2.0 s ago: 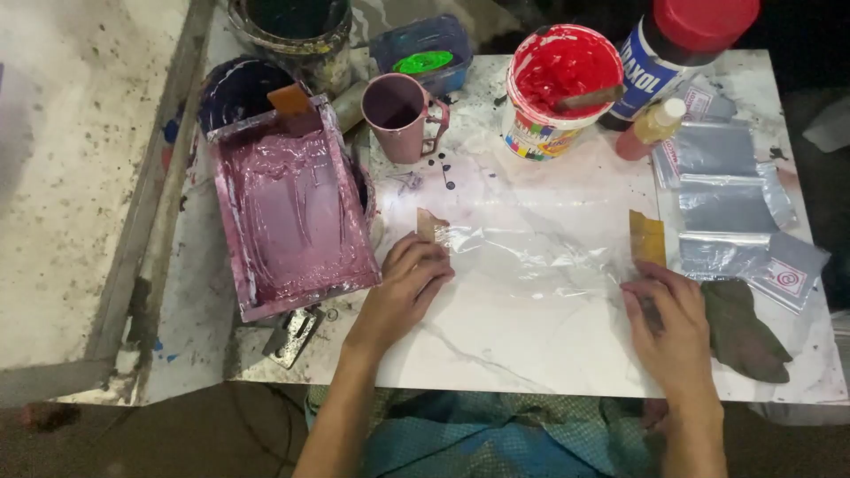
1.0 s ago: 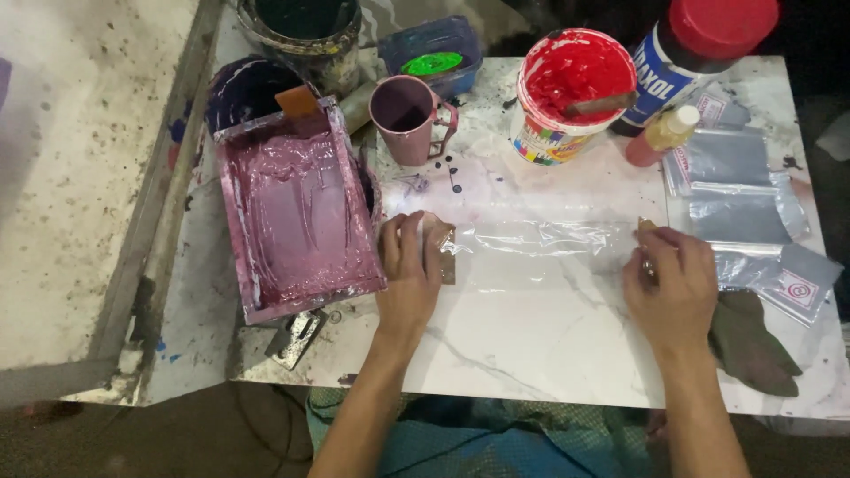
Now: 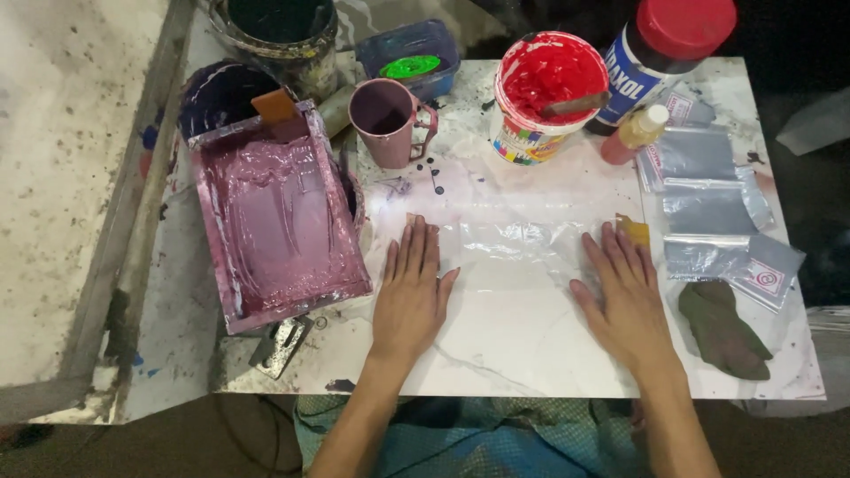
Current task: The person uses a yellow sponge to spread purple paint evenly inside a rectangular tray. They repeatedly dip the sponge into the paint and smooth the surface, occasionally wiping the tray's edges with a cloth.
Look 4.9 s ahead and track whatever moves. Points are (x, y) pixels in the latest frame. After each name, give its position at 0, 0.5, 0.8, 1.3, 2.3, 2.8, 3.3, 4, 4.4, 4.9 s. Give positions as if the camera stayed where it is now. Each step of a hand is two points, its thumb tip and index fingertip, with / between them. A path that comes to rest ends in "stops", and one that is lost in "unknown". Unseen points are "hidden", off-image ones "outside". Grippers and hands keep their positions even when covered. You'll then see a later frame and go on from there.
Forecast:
purple paint-covered rectangular screen frame: (280, 218) (280, 218) (280, 218) (280, 218) (274, 212) (262, 208) (306, 273) (512, 310) (448, 273) (441, 263)
small yellow squeegee: (278, 110) (278, 110) (278, 110) (278, 110) (274, 105) (256, 91) (323, 136) (553, 223) (470, 184) (459, 183)
left hand: (459, 271)/(435, 230) (436, 298)/(437, 264) (312, 342)/(323, 314) (201, 317)/(242, 346) (207, 311)/(255, 318) (194, 318)/(246, 315) (214, 395)/(257, 392) (433, 366)/(449, 388) (385, 345)/(402, 368) (383, 331)/(405, 348)
right hand: (570, 286)/(584, 237) (578, 298)/(591, 244) (586, 295)/(601, 237) (469, 311)/(462, 259) (428, 300)/(428, 246) (429, 301)/(425, 237) (589, 293)/(607, 245) (590, 311)/(609, 257) (523, 318)/(533, 255) (540, 276)/(523, 255)

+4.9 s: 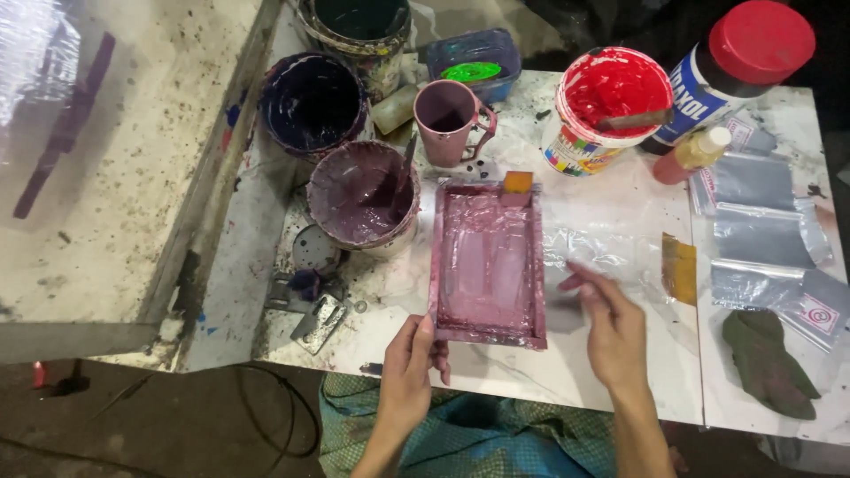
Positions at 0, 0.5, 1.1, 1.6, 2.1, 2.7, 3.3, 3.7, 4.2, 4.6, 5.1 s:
small yellow squeegee: (517, 187) (512, 185) (512, 182) (512, 184) (497, 200) (484, 274) (490, 242) (474, 234) (480, 258) (481, 288) (486, 278)
left hand: (427, 321)/(446, 341) (429, 308)/(435, 341) (449, 312)/(420, 288) (481, 329)/(423, 262) (492, 329)/(428, 258) (489, 330)/(427, 260) (490, 332)/(427, 261) (490, 332)/(429, 260) stops
right hand: (587, 286)/(570, 264) (539, 301)/(537, 272) (532, 304)/(534, 275) (549, 263)/(556, 232) (494, 209)/(495, 199) (501, 294)/(481, 271) (499, 244)/(496, 240) (482, 236)/(492, 234) (493, 260)/(490, 259) (494, 308)/(491, 313) (498, 292)/(493, 292)

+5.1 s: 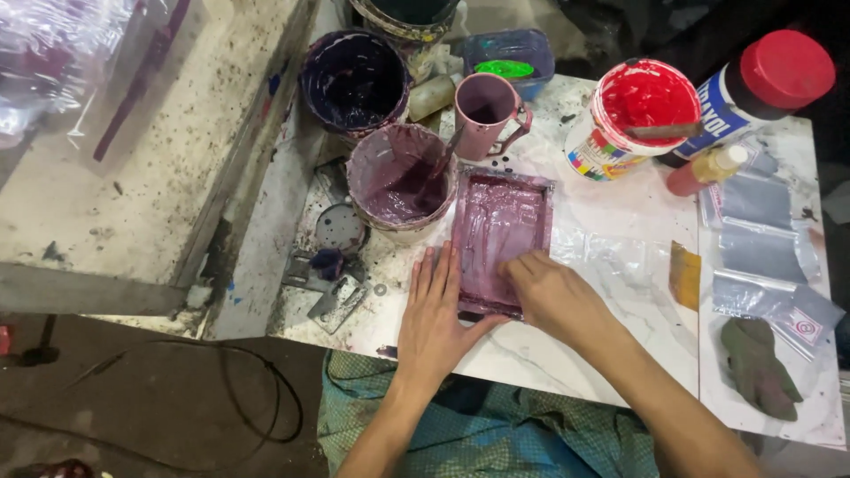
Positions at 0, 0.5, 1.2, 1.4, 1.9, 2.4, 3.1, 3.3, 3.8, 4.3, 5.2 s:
small yellow squeegee: (505, 268) (495, 266) (501, 233) (500, 216) (514, 204) (497, 282) (537, 219) (530, 191) (524, 184) (524, 183) (532, 181)
left hand: (512, 324)/(457, 249) (509, 323)/(455, 248) (511, 323)/(457, 248) (510, 323)/(456, 248) (510, 321)/(455, 249) (508, 322)/(457, 249) (510, 325)/(457, 248) (510, 324)/(457, 249) (513, 327)/(455, 245) (514, 322)/(454, 247) (481, 318)/(472, 295)
right hand: (516, 282)/(510, 283) (511, 284)/(499, 279) (510, 237)/(509, 229) (507, 223)/(506, 217) (522, 215)/(523, 203) (509, 299)/(512, 302) (545, 230)/(543, 217) (536, 193)/(539, 184) (568, 225)/(576, 202) (532, 176)/(535, 167) (607, 220)/(587, 188)

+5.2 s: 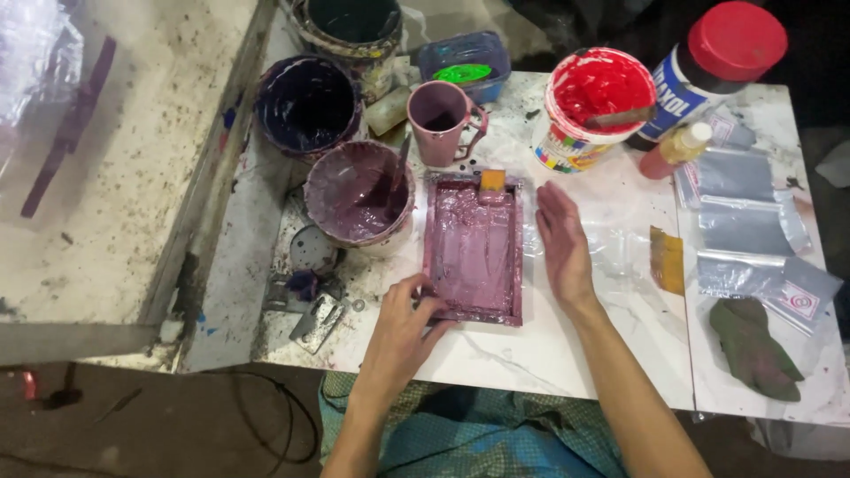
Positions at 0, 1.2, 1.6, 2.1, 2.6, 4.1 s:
purple paint-covered rectangular screen frame: (474, 248) (517, 246) (524, 258) (519, 251) stops
small yellow squeegee: (493, 185) (527, 168) (536, 189) stops
dark green cloth: (754, 348) (754, 348) (754, 348) (754, 348) (754, 348) (603, 400)
left hand: (456, 326)/(444, 304) (497, 338)/(485, 314) (508, 332)/(499, 290) (499, 325)/(485, 275) (500, 328)/(487, 274) (595, 395)/(584, 398)
right hand: (569, 215)/(550, 185) (619, 290)/(590, 267) (577, 312)/(580, 285) (570, 308)/(573, 285) (568, 309)/(572, 287) (621, 402)/(620, 388)

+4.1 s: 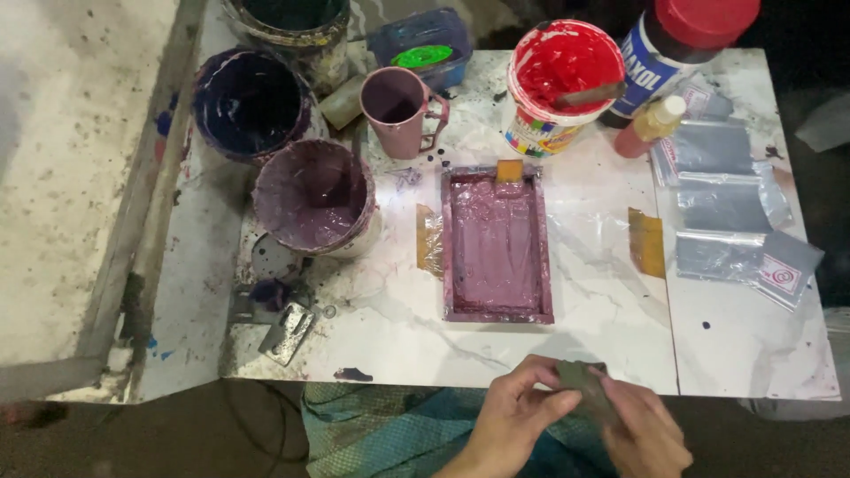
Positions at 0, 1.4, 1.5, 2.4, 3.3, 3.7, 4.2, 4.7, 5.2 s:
small yellow squeegee: (510, 175) (480, 212) (481, 224) (487, 218) (495, 296) (503, 253) (487, 220) (491, 233) (489, 229)
dark green cloth: (584, 394) (692, 329) stops
left hand: (574, 394)/(564, 396) (478, 322)/(435, 261) stops
right hand: (604, 393)/(602, 380) (496, 222)/(482, 210) (520, 245)/(479, 217) (509, 224)/(494, 208) (518, 316)/(497, 301) (524, 270)/(509, 256) (505, 233)/(491, 225) (506, 249)/(495, 247) (501, 236)/(494, 227)

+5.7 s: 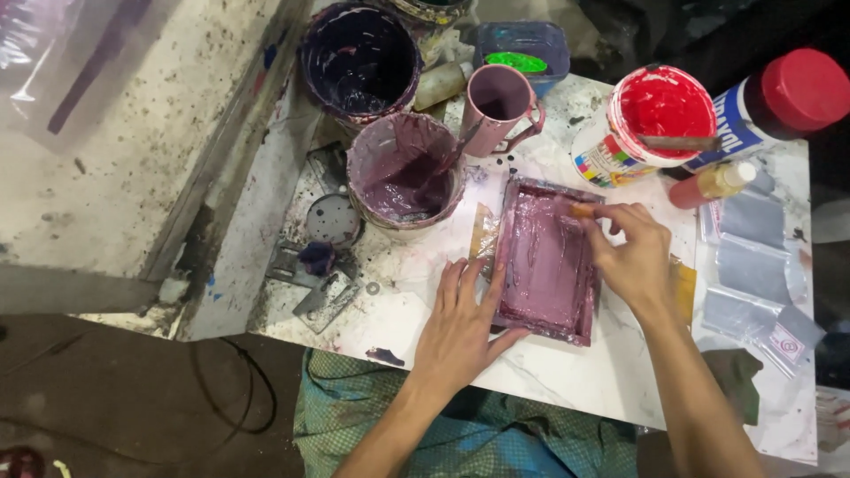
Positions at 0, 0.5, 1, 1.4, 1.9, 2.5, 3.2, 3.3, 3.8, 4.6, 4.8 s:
purple paint-covered rectangular screen frame: (547, 260) (547, 260) (547, 260) (547, 260) (547, 260) (547, 258) (678, 292) (677, 294) (600, 264) stops
small yellow squeegee: (578, 210) (587, 211) (591, 198) (580, 197) (585, 196) (590, 196) (740, 237) (738, 237) (639, 202) stops
left hand: (527, 333)/(503, 264) (528, 333)/(503, 265) (527, 334)/(504, 265) (528, 334)/(503, 264) (452, 274)/(484, 233) (458, 263)/(489, 226) (462, 260)/(488, 223) (460, 262)/(486, 225) (454, 261)/(484, 226) (461, 258)/(481, 222) (514, 295)/(524, 261)
right hand: (585, 221)/(585, 211) (592, 220)/(593, 208) (598, 208)/(594, 200) (597, 197)/(585, 181) (586, 328)/(603, 316) (578, 329)/(583, 325) (701, 374)/(702, 368) (702, 375)/(702, 368) (637, 332)/(640, 327) (661, 322)/(670, 312) (676, 253)/(692, 230)

